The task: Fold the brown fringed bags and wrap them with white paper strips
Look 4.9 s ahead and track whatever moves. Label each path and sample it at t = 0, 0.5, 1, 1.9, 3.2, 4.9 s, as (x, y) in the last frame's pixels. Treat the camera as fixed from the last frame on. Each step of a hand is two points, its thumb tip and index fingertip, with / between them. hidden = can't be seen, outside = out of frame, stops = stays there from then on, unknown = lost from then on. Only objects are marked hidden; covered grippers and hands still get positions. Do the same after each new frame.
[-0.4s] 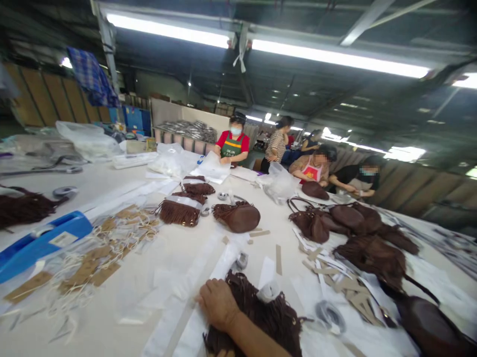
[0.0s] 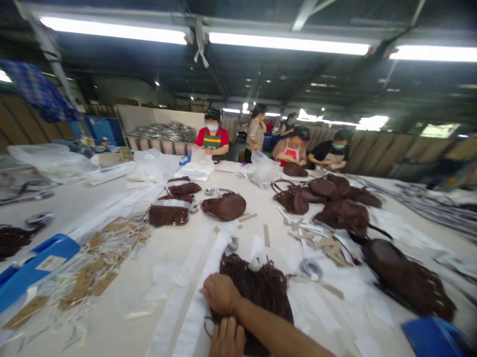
left hand: (241, 319)/(245, 313) (246, 339)/(249, 338) (275, 331)/(279, 330) (285, 346)/(292, 334) (251, 323)/(233, 284) (146, 245)/(149, 247)
right hand: (201, 293)/(205, 293) (264, 317)/(263, 322) (293, 273)/(287, 270) (274, 264)/(276, 264) (266, 297)/(268, 284) unknown

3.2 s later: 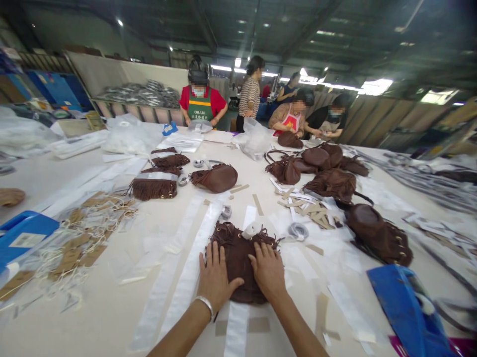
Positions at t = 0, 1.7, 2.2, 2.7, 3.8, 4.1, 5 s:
brown fringed bag: (242, 262) hidden hidden hidden (240, 247) stops
brown paper tag with white string: hidden hidden (110, 196) (103, 188) (194, 227) (192, 234) (188, 238)
left hand: (240, 276)/(223, 247) (129, 219)/(134, 220) (112, 193)/(106, 196) (94, 182)/(95, 188) (191, 214)/(188, 202) (185, 221)/(188, 216) (174, 249)/(176, 251)

